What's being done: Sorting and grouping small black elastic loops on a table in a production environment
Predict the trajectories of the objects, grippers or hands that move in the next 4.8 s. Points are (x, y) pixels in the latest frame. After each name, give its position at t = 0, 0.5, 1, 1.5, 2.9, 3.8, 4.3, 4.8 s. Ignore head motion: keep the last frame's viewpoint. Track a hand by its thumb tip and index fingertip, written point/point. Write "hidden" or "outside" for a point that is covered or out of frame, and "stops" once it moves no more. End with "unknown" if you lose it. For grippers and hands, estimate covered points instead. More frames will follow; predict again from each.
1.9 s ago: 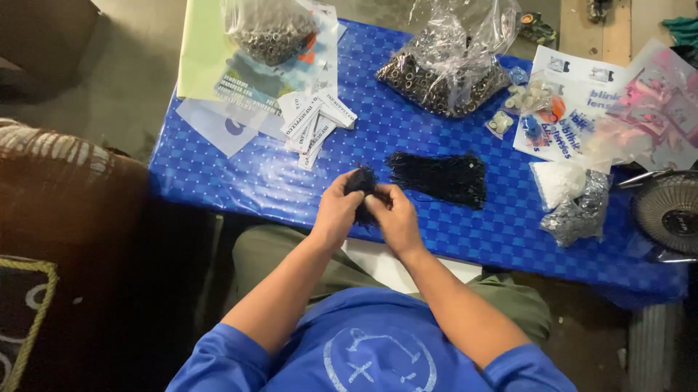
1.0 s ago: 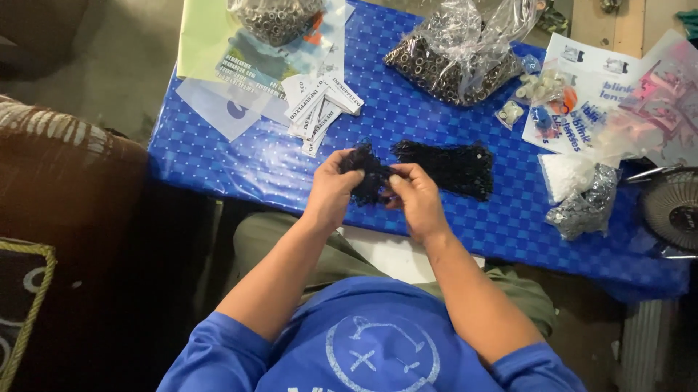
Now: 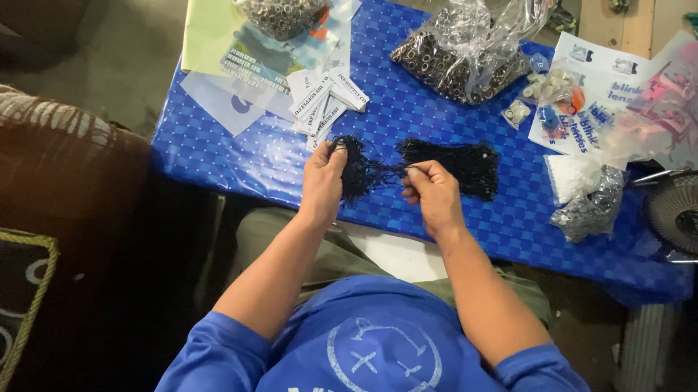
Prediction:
tangled bunch of black elastic loops: (352, 169) (375, 171) (384, 161) (346, 155) (348, 191) stops
single black elastic loop: (390, 169) hidden hidden hidden hidden (434, 208) (440, 210) (439, 206)
left hand: (337, 153)/(345, 152) (393, 193)/(389, 159) (387, 145)/(386, 144) (349, 140)/(347, 140) (420, 241)/(436, 206) (390, 212)/(394, 191) (409, 226)/(402, 199) (415, 229)/(403, 199)
right hand: (412, 172)/(408, 170) (390, 173)/(376, 154) (392, 175)/(390, 162) (373, 197)/(365, 189) (434, 228)/(436, 232) (482, 226)/(481, 221) (458, 234)/(476, 221) (456, 223)/(473, 204)

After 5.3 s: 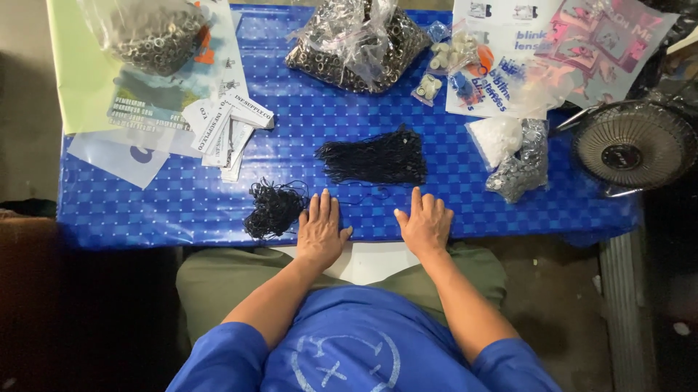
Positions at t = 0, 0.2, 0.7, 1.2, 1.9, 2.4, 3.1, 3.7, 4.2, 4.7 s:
tangled bunch of black elastic loops: (274, 209) (274, 209) (274, 209) (274, 209) (274, 209) (274, 209) (283, 201) (287, 189) (269, 176) (245, 168)
left hand: (351, 230)/(333, 201) (350, 230)/(333, 201) (351, 229)/(334, 201) (351, 229)/(335, 199) (355, 224)/(337, 192) (357, 215)/(336, 179) (278, 210)/(277, 195) (284, 175)/(283, 160) (271, 160)/(268, 149) (247, 152)/(240, 147)
right hand: (397, 211)/(417, 192) (398, 214)/(417, 192) (378, 213)/(382, 191) (398, 215)/(407, 203) (408, 211)/(418, 195) (405, 207)/(419, 191) (409, 210)/(422, 191) (299, 214)/(304, 174) (318, 209)/(321, 212) (312, 214)/(302, 213)

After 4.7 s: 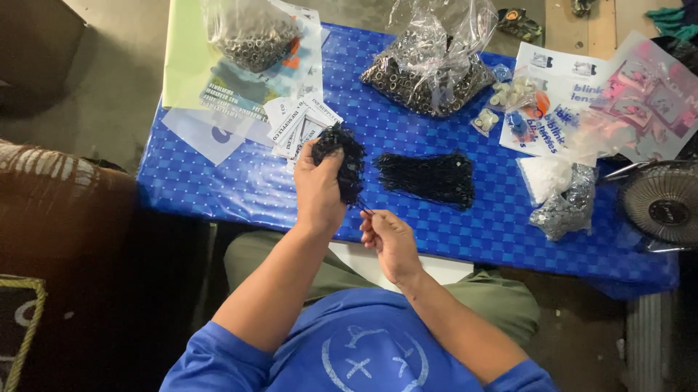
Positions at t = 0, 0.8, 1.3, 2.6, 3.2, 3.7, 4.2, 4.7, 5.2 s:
tangled bunch of black elastic loops: (341, 162) (324, 154) (338, 192) (339, 191) (331, 196) stops
single black elastic loop: (363, 208) (389, 192) (388, 190) (386, 193) (424, 216) (417, 211) (422, 216) (425, 210) (425, 205)
left hand: (341, 150)/(337, 144) (322, 141)/(315, 140) (338, 182)/(335, 182) (346, 194)/(337, 179) (402, 224)/(404, 223) (380, 207)/(374, 208) (383, 228)/(383, 206) (397, 229)/(385, 201) (398, 224)/(387, 195)
right hand: (373, 217)/(363, 215) (433, 203)/(428, 197) (427, 176)/(421, 168) (430, 168)/(423, 161) (446, 212)/(445, 207) (459, 225)/(458, 224) (460, 237)/(467, 224) (450, 238)/(461, 223) (447, 233)/(463, 215)

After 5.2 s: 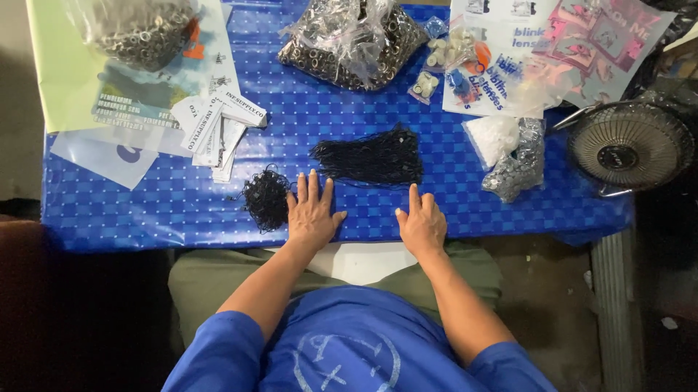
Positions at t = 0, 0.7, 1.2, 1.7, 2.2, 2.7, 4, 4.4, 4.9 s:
tangled bunch of black elastic loops: (267, 198) (267, 189) (259, 190) (239, 185) (272, 201) (254, 210) (244, 206) (256, 214) (276, 207)
single black elastic loop: hidden hidden hidden hidden hidden (320, 187) (310, 198) (310, 202) (311, 205)
left hand: (345, 213)/(328, 182) (294, 207)/(271, 177) (256, 186)/(252, 171) (247, 176)/(239, 154) (271, 176)/(268, 164) (257, 188)/(244, 178) (236, 192)/(234, 191) (252, 192)/(249, 188) (296, 221)/(282, 187)
right hand: (399, 210)/(414, 189) (400, 218)/(415, 191) (381, 259)/(369, 260) unknown

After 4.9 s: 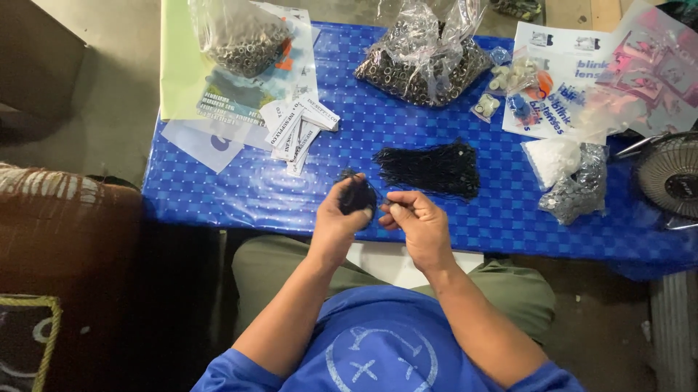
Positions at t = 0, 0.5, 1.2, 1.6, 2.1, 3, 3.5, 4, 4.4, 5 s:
tangled bunch of black elastic loops: (357, 197) (364, 213) (347, 213) (348, 211) (357, 209) (360, 207) (361, 192) (362, 196) (346, 204) (333, 200)
single black elastic loop: (384, 201) (396, 198) (388, 199) (391, 197) (393, 196) (397, 199) (420, 175) (422, 179) (422, 187) (406, 188)
left hand: (369, 214)/(360, 182) (365, 202)/(366, 201) (340, 190)/(344, 196) (352, 197)/(347, 183) (341, 199)/(358, 176) (379, 214)/(368, 211) (367, 197)/(367, 188) (365, 197)/(370, 180) (351, 199)/(354, 184) (337, 190)/(337, 180)
right hand: (392, 208)/(389, 199) (412, 196)/(406, 189) (414, 197)/(407, 191) (416, 197)/(413, 191) (408, 203)/(404, 199) (419, 187)/(416, 186) (472, 163)/(470, 159) (477, 167)/(479, 163) (494, 163)/(496, 159) (444, 168)/(441, 164)

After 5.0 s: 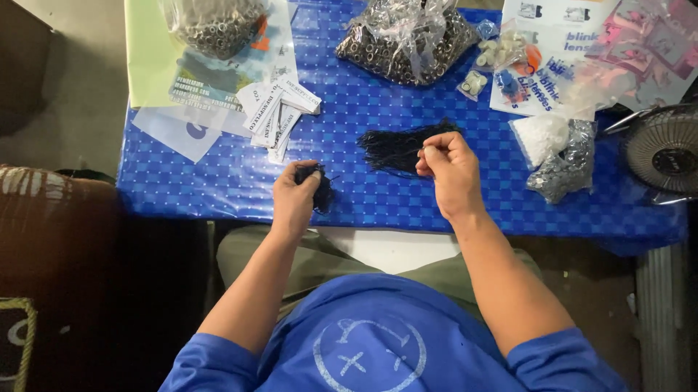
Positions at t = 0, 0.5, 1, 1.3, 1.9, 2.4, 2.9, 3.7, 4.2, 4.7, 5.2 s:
tangled bunch of black elastic loops: (315, 187) (304, 179) (308, 194) (315, 192) (345, 174) (324, 164) (310, 178) (343, 209) (335, 180) (328, 184) (307, 181)
single black elastic loop: (390, 172) (403, 184) (412, 180) (417, 181) hidden hidden hidden hidden hidden hidden hidden
single black elastic loop: hidden hidden hidden hidden hidden (361, 191) (369, 190) (389, 156) (397, 177) (387, 168) (392, 177)
left hand: (319, 176)/(319, 165) (307, 165)/(305, 155) (308, 183)/(306, 173) (318, 180)/(314, 169) (348, 152)/(347, 139) (322, 141)/(319, 128) (308, 156)/(303, 145) (358, 204)/(356, 191) (347, 185)/(346, 177) (333, 172)/(333, 163) (313, 165)/(310, 156)
right hand: (429, 150)/(426, 145) (440, 196)/(438, 195) (452, 191)/(451, 189) (462, 187)/(461, 184) (372, 187)/(357, 183) (377, 195)/(375, 190) (404, 188)/(399, 187) (428, 100)/(432, 115) (445, 177)/(440, 172) (406, 151)/(400, 144) (421, 190)/(420, 187)

